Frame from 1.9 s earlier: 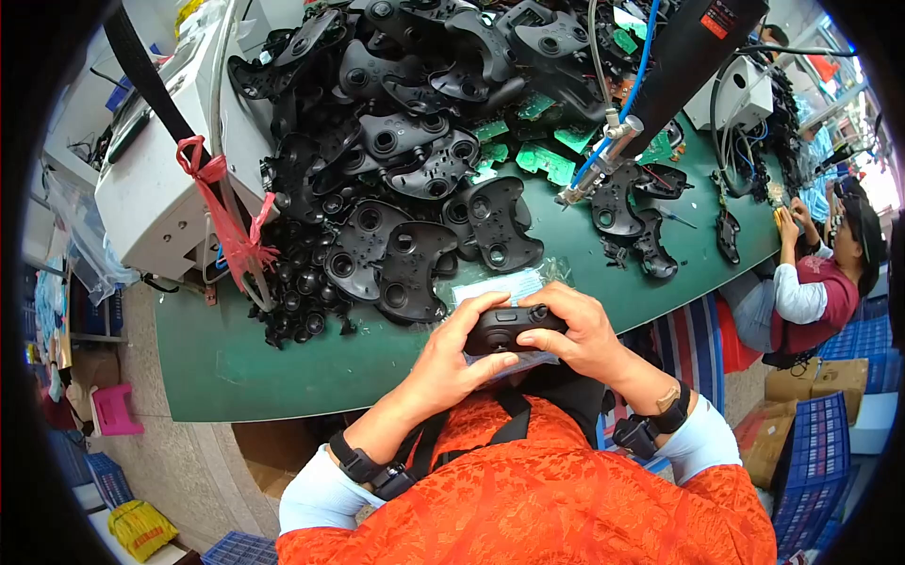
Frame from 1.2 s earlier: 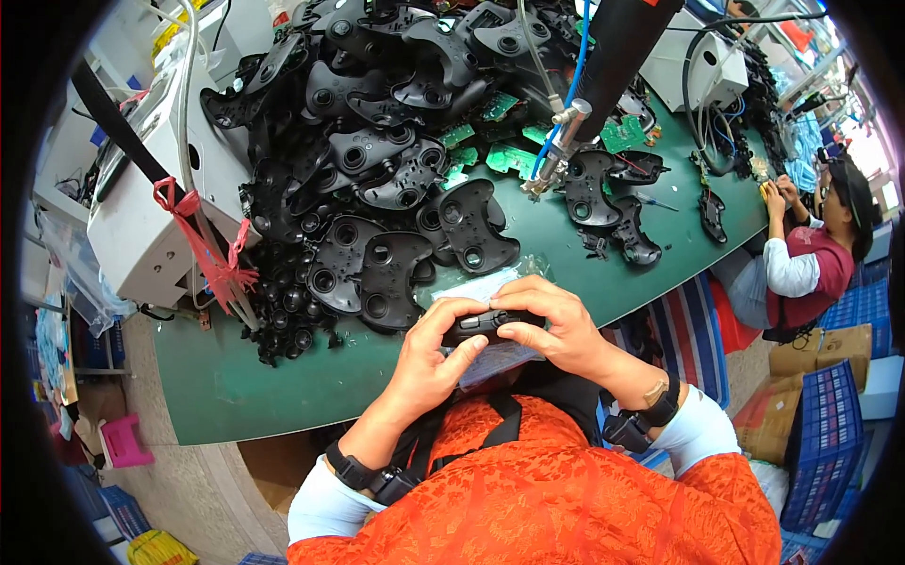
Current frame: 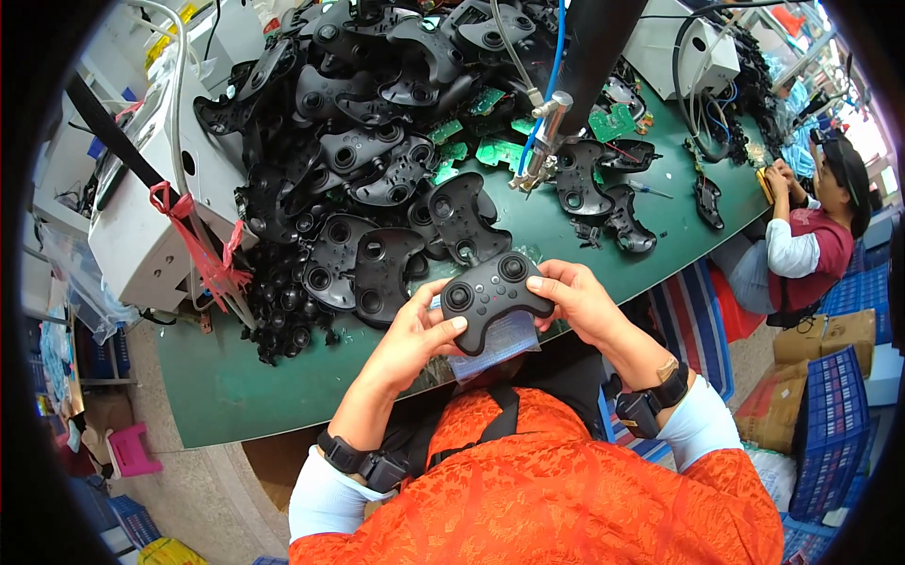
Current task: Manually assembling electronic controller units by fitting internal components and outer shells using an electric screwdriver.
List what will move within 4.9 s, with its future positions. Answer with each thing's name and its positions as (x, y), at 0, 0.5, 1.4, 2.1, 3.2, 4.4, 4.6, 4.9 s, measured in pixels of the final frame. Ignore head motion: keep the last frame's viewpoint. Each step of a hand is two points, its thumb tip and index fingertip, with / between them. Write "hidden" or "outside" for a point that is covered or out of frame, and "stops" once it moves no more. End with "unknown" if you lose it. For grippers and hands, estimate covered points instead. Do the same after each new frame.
black game controller: (493, 297) (490, 297) (488, 284) (487, 286) (552, 286) (551, 281) (553, 282) (543, 279)
left hand: (467, 316)/(460, 283) (443, 299)/(451, 279) (445, 256)/(452, 254) (490, 327)/(471, 263) (451, 318)/(445, 315) (449, 315)/(445, 312) (447, 309)/(439, 308) (443, 310)/(433, 307)
right hand: (529, 280)/(523, 284) (528, 316)/(523, 276) (515, 236)/(522, 262) (490, 248)/(502, 267) (587, 254)/(587, 275) (589, 252)/(591, 273) (590, 253)/(589, 273) (582, 251)/(585, 270)

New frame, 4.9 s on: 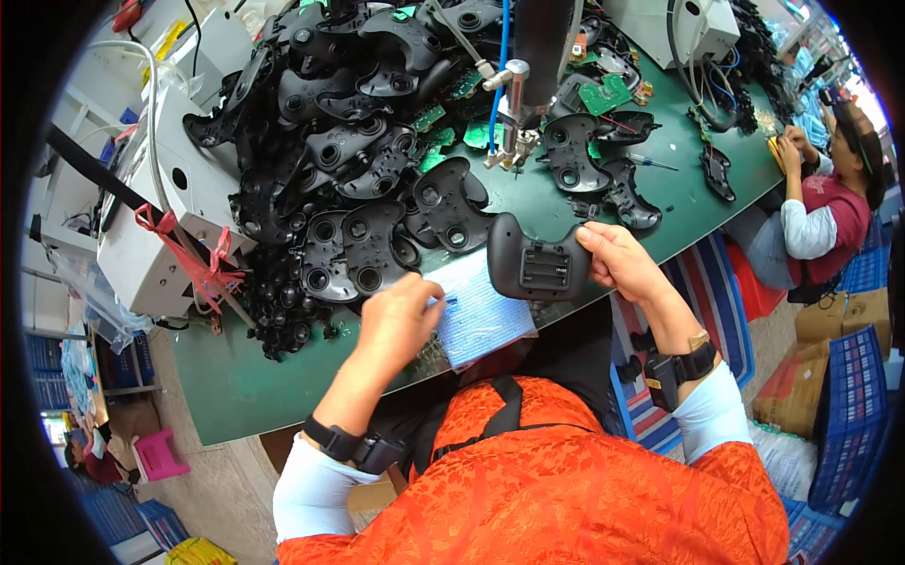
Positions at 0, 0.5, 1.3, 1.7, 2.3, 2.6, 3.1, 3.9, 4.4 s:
black game controller: (539, 261) (536, 262) (487, 282) (482, 280) (482, 279) (471, 288) stops
black electric screwdriver: (540, 25) (540, 25) (540, 25) (540, 25) (540, 25) outside outside outside outside
left hand: (438, 299)/(428, 296) (449, 304)/(444, 303) (493, 336)/(488, 277) (491, 322)/(474, 257) (497, 328)/(482, 266) (483, 331)/(464, 275) (489, 328)/(471, 272) unknown
right hand: (578, 230)/(583, 250) (572, 230)/(580, 250) (494, 241)/(510, 261) (487, 241)/(507, 244) (564, 173)/(572, 146) (496, 49)/outside (520, 17)/outside outside outside

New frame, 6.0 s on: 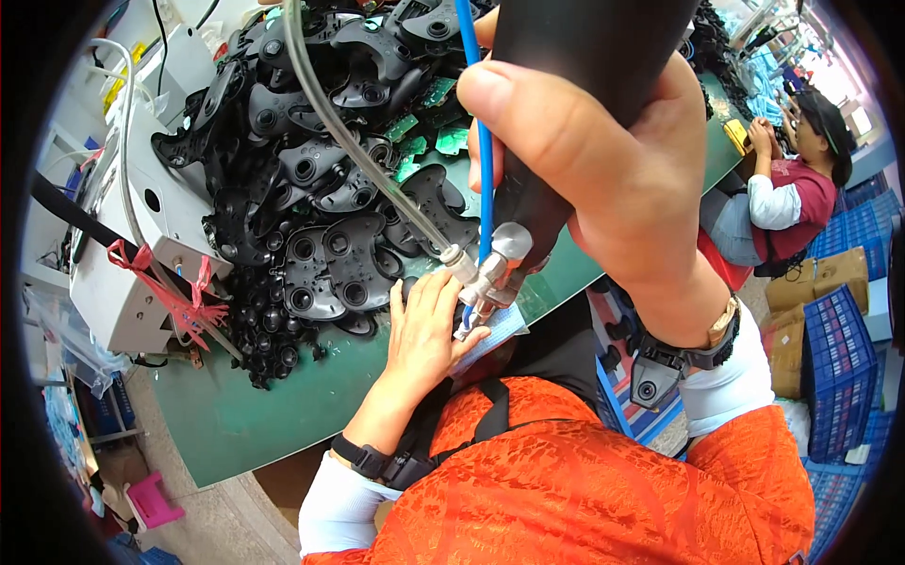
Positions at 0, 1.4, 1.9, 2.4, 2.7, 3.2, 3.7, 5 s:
black game controller: (460, 304) (459, 303) (464, 302) (462, 291) (466, 292) (466, 298) (469, 289) (471, 279)
black electric screwdriver: (580, 78) (558, 78) (543, 106) (475, 19) (417, 39) (480, 13) (444, 33) (377, 49)
left hand: (482, 335)/(460, 276) (487, 334)/(459, 285) (475, 324)/(463, 282) (463, 322)/(409, 265) (464, 326)/(421, 268) (467, 332)/(431, 268) (497, 343)/(476, 291) (525, 303)/(505, 248)
right hand: (528, 50)/(533, 21) (423, 118)/(426, 58) (407, 209)/(415, 147) (342, 27)/outside (331, 44)/(355, 8) (372, 7)/outside (374, 51)/(387, 35) (309, 133)/(330, 84)

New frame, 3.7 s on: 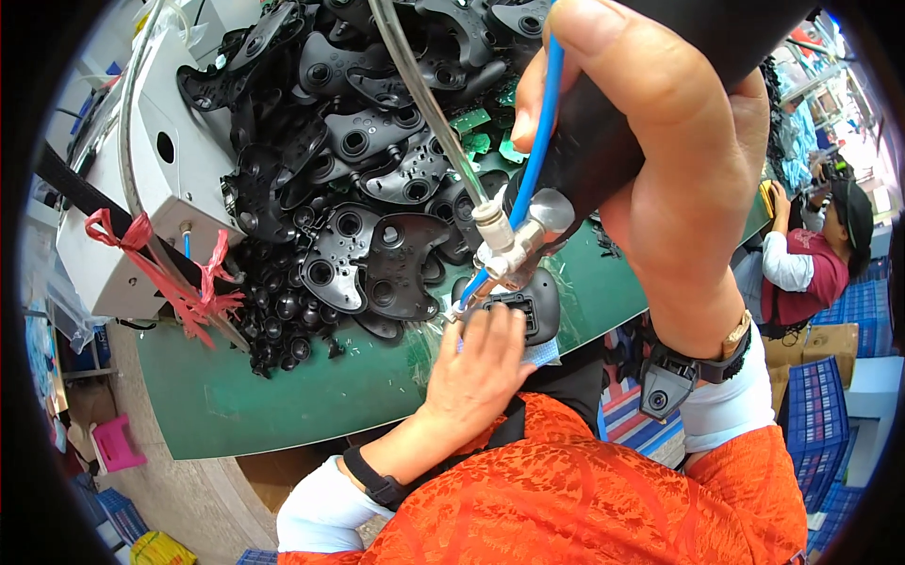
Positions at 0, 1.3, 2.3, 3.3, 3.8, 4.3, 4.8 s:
black game controller: (509, 311) (509, 298) (495, 325) (496, 352) (492, 345) (476, 348) (482, 361)
black electric screwdriver: (651, 71) (565, 47) (737, 96) stops
left hand: (525, 369)/(519, 316) (557, 332)/(553, 274) (465, 344)/(436, 309) (452, 375)/(446, 349) (448, 363)/(438, 334) (450, 363)/(437, 328) (455, 366)/(448, 331)
right hand: (579, 54)/(591, 39) (442, 126)/(483, 65) (530, 334)/(538, 308) (540, 356)/(540, 322) (530, 377)/(542, 324) (521, 393)/(529, 330) (503, 403)/(503, 347)

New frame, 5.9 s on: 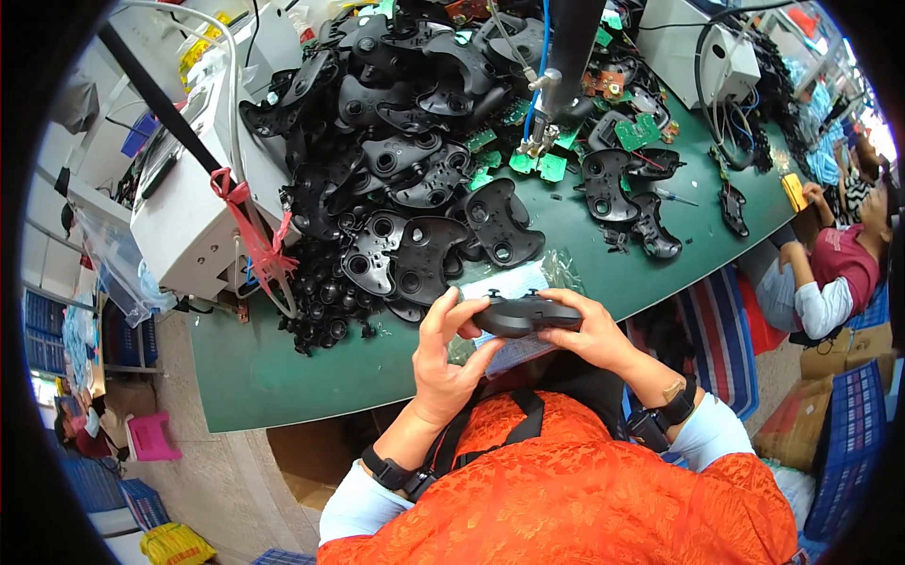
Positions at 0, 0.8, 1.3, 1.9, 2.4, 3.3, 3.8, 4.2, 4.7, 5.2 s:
black game controller: (525, 315) (496, 348) (496, 346) (490, 352) (482, 339) (493, 342) (485, 350) (465, 374) (433, 380) (340, 483)
left hand: (495, 343)/(448, 285) (474, 358)/(455, 308) (492, 376)/(473, 316) (499, 376)/(488, 327) (491, 350)/(481, 318) (480, 374)/(463, 340) (440, 356)/(443, 335) (436, 398)/(427, 366) (422, 410)/(396, 375) (336, 473)/(323, 468)
right hand: (543, 337)/(539, 292) (529, 352)/(549, 346) (525, 366)/(549, 343) (498, 372)/(505, 329) (493, 361)/(500, 323) (542, 332)/(527, 301) (541, 329)/(527, 307) (517, 352)/(501, 325) (471, 379)/(450, 342) (457, 239)/(461, 223)

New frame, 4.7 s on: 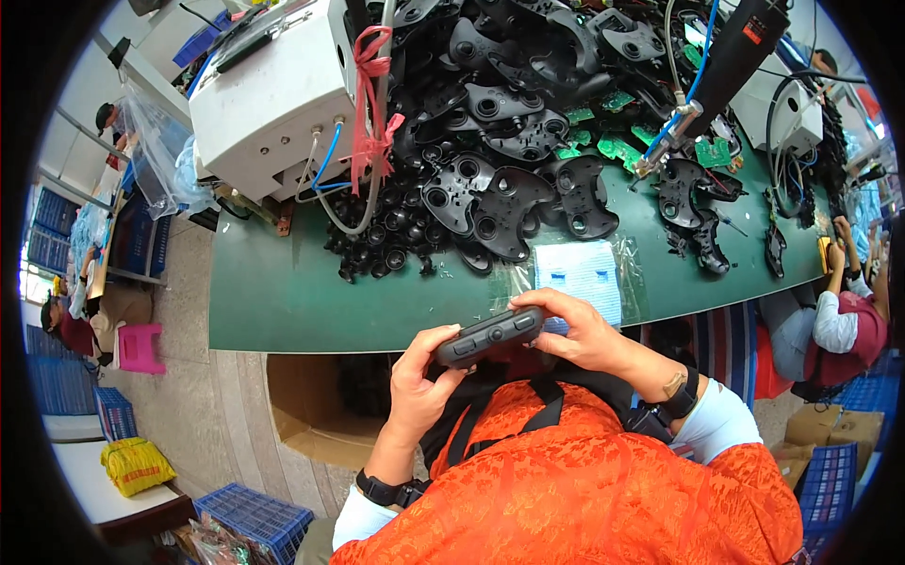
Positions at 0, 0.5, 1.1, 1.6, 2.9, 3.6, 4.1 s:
black game controller: (489, 336) (334, 432) hidden hidden hidden hidden hidden
left hand: (467, 366)/(452, 322) (333, 420)/(320, 413) (439, 341)/(439, 327) (513, 281)/(519, 265) (489, 294)/(491, 283) (591, 171)/(600, 165) (592, 157)/(593, 156)
right hand: (528, 343)/(517, 300) (543, 202)/(551, 188) (552, 141)/(566, 123) (567, 143)/(575, 127) (588, 247)/(583, 194) (644, 256)/(645, 243) (632, 200)/(635, 151)

